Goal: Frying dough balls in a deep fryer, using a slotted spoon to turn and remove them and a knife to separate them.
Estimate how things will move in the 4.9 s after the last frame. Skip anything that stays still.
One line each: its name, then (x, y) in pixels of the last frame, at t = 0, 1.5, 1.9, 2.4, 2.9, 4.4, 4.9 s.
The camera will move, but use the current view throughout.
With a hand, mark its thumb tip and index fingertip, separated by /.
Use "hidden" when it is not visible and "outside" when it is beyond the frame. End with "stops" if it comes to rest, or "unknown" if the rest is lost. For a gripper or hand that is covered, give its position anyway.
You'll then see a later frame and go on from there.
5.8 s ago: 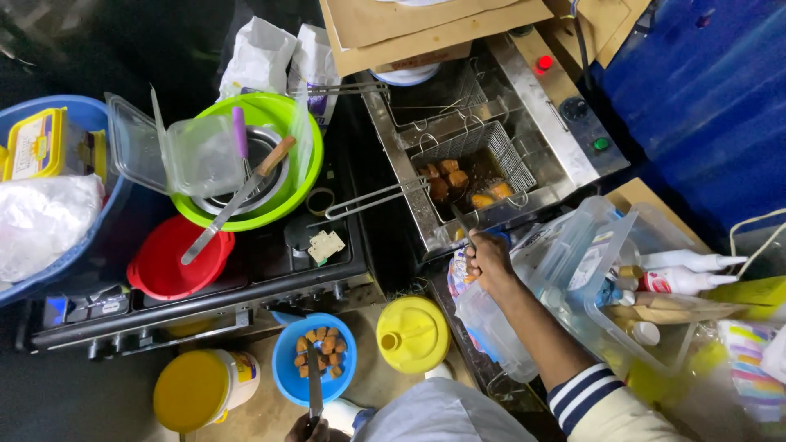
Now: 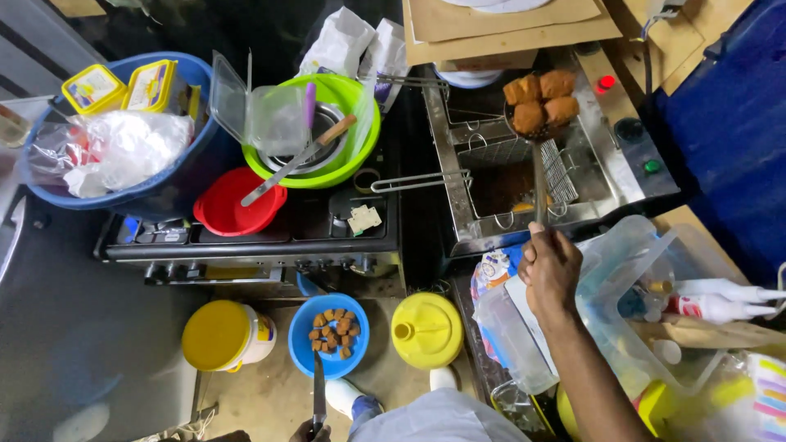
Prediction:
metal slotted spoon: (539, 178) (537, 185) (524, 213) (513, 226) (521, 218) (517, 209) (532, 186)
cluster of fried dough balls: (540, 101) (542, 114) (523, 154) (510, 179) (519, 164) (513, 150) (530, 120)
right hand: (531, 228)/(534, 249) (529, 234)/(529, 249) (521, 251)/(518, 252) (518, 259)/(512, 259) (518, 255)/(519, 263) (513, 250)/(514, 262) (526, 234)/(529, 250)

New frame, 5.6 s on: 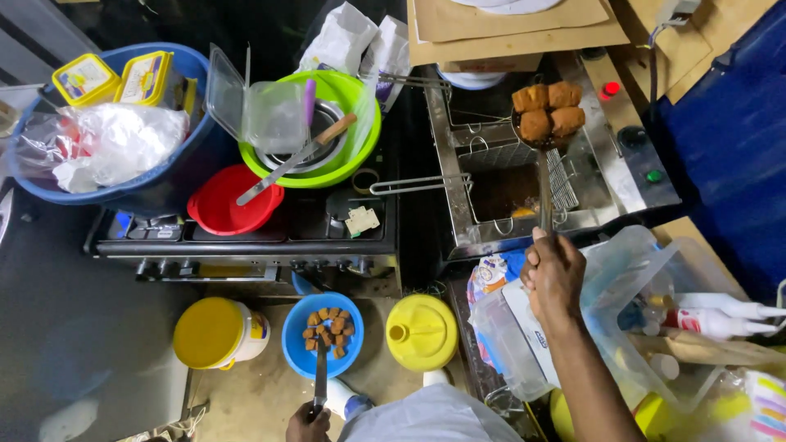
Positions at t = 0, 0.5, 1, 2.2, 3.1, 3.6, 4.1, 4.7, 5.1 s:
metal slotted spoon: (544, 182) (525, 211) (512, 230) (543, 178) (525, 213) (543, 190) (529, 209) (529, 219) (523, 225)
cluster of fried dough balls: (549, 110) (521, 149) (510, 180) (544, 100) (519, 158) (540, 117) (523, 152) (521, 168) (513, 174)
right hand: (533, 234)/(533, 249) (520, 258)/(520, 260) (512, 268)/(509, 265) (535, 235)/(534, 248) (528, 258)/(523, 254) (540, 241)/(536, 245) (532, 257)/(525, 254) (532, 257)/(528, 259) (528, 261)/(524, 262)

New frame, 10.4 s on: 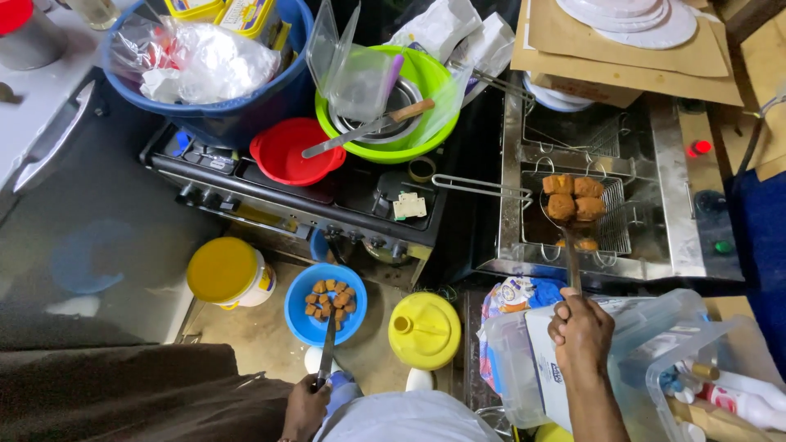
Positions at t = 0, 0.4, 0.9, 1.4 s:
metal slotted spoon: (571, 254) (571, 251) (558, 230) (416, 290)
dark-handled kitchen knife: (327, 351) (325, 353) (325, 356) (299, 361)
cluster of fried dough balls: (574, 198) (573, 194) (532, 152) (339, 251)
left hand: (329, 382)/(331, 383) (327, 383)/(331, 386) (326, 387)/(328, 391) (305, 391)/(309, 389)
right hand: (568, 297)/(561, 292) (570, 292)/(563, 290) (578, 292)/(568, 283) (473, 324)/(459, 321)

